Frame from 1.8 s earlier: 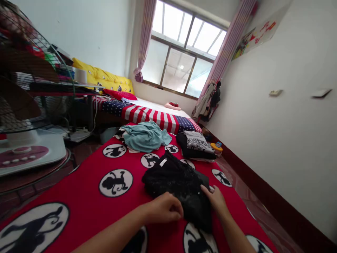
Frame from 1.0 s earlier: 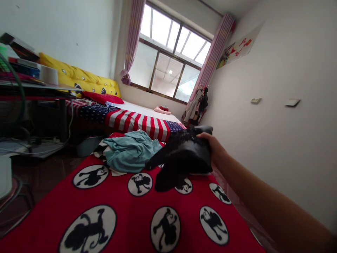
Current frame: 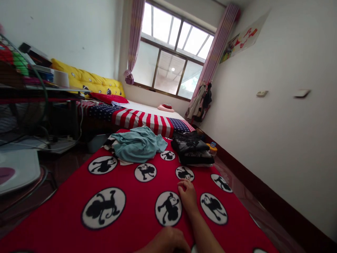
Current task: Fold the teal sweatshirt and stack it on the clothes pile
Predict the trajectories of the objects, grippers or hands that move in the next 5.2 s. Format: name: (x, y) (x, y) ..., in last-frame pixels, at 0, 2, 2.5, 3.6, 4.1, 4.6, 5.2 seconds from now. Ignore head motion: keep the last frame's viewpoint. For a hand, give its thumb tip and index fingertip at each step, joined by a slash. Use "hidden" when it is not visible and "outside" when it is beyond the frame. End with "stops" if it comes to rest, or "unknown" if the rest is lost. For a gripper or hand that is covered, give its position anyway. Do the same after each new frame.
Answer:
teal sweatshirt: (138, 145) (159, 195) (152, 200) (167, 203) (158, 212) (184, 204) (180, 210)
left hand: outside (137, 195)/(134, 177) (134, 192)/(131, 180) (123, 184)/(127, 180) (115, 181)/(122, 178) (117, 181)/(123, 178) (147, 208)/(154, 204)

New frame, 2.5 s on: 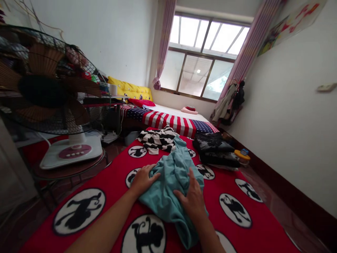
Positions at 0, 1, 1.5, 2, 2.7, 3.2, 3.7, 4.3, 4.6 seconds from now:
teal sweatshirt: (173, 184) (185, 191) (178, 193) (201, 194) (197, 197) (179, 195) (181, 187) (173, 189) (169, 187)
left hand: (160, 173)/(157, 165) (152, 165)/(154, 164) (147, 160)/(151, 162) (148, 161)/(152, 162) (169, 187)/(174, 186) (114, 158)/(110, 154) (161, 180)/(160, 159) (151, 163)/(151, 159) (149, 168)/(148, 156)
right hand: (180, 187)/(190, 169) (172, 174)/(179, 164) (169, 218)/(166, 210) (250, 194)/(238, 185) (215, 192)/(219, 191) (231, 196)/(238, 193) (160, 217)/(159, 203) (172, 210)/(167, 206) (200, 194)/(208, 181)

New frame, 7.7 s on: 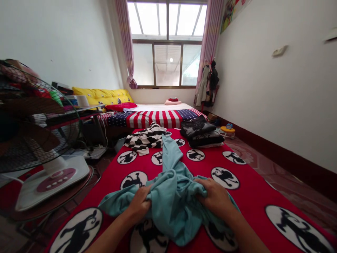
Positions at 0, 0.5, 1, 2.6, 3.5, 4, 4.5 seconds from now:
teal sweatshirt: (173, 197) (175, 210) (169, 154) (174, 172) (167, 183) (165, 187) (164, 187)
left hand: (153, 199)/(164, 190) (137, 180)/(138, 173) (165, 183)/(161, 170) (201, 199)/(201, 191) outside (155, 171)/(155, 166) (147, 148)/(147, 142)
right hand: (200, 194)/(192, 184) (212, 175)/(206, 171) (193, 175)/(193, 170) (204, 180)/(196, 157) (205, 201)/(204, 194) (202, 197)/(202, 195) (202, 197)/(202, 195)

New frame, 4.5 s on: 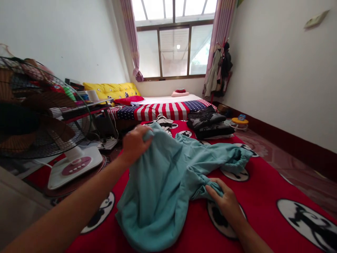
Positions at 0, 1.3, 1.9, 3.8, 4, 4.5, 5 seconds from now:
teal sweatshirt: (168, 176) (170, 171) (172, 169) (173, 176) (176, 179) (175, 170) (168, 171)
left hand: (151, 139)/(151, 132) (132, 208)/(144, 204) (141, 178)/(147, 170) (172, 202)/(182, 194) (173, 170)/(177, 163) (172, 172)/(176, 165) (171, 167)/(174, 161)
right hand: (207, 187)/(207, 185) (225, 191)/(226, 174) (209, 176)/(203, 170) (219, 185)/(211, 189) (204, 155)/(198, 155) (184, 135)/(182, 135) unknown

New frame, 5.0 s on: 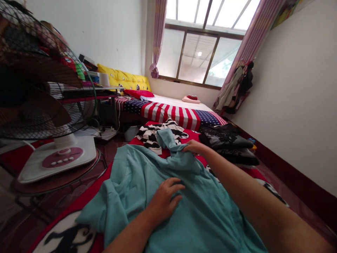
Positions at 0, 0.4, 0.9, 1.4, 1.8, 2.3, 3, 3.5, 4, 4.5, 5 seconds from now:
teal sweatshirt: (176, 200) (177, 200) (179, 206) (178, 205) (178, 202) (177, 201) (177, 215) (177, 214) (184, 215) (180, 213) (179, 215)
left hand: (180, 196)/(186, 188) (168, 178)/(171, 171) (162, 173)/(163, 167) (157, 177)/(160, 168) (158, 179)/(162, 171) (160, 177)/(162, 170) (163, 181)/(164, 171) (168, 182)/(163, 169) (167, 182)/(163, 169) (167, 182)/(163, 168) (151, 161)/(151, 158)

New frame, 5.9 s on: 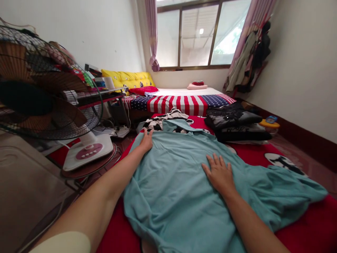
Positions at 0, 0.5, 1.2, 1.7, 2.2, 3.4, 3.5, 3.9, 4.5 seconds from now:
teal sweatshirt: (190, 186) (191, 189) (189, 191) (189, 193) (187, 189) (182, 189) (183, 188) (185, 186) (182, 190)
left hand: (152, 140)/(153, 130) (158, 162)/(159, 152) (116, 194)/(134, 175) (95, 225)/(100, 225) (132, 168)/(126, 154) (165, 158)/(163, 148) (160, 148)/(157, 141) (148, 143)/(144, 137) (171, 162)/(171, 152)

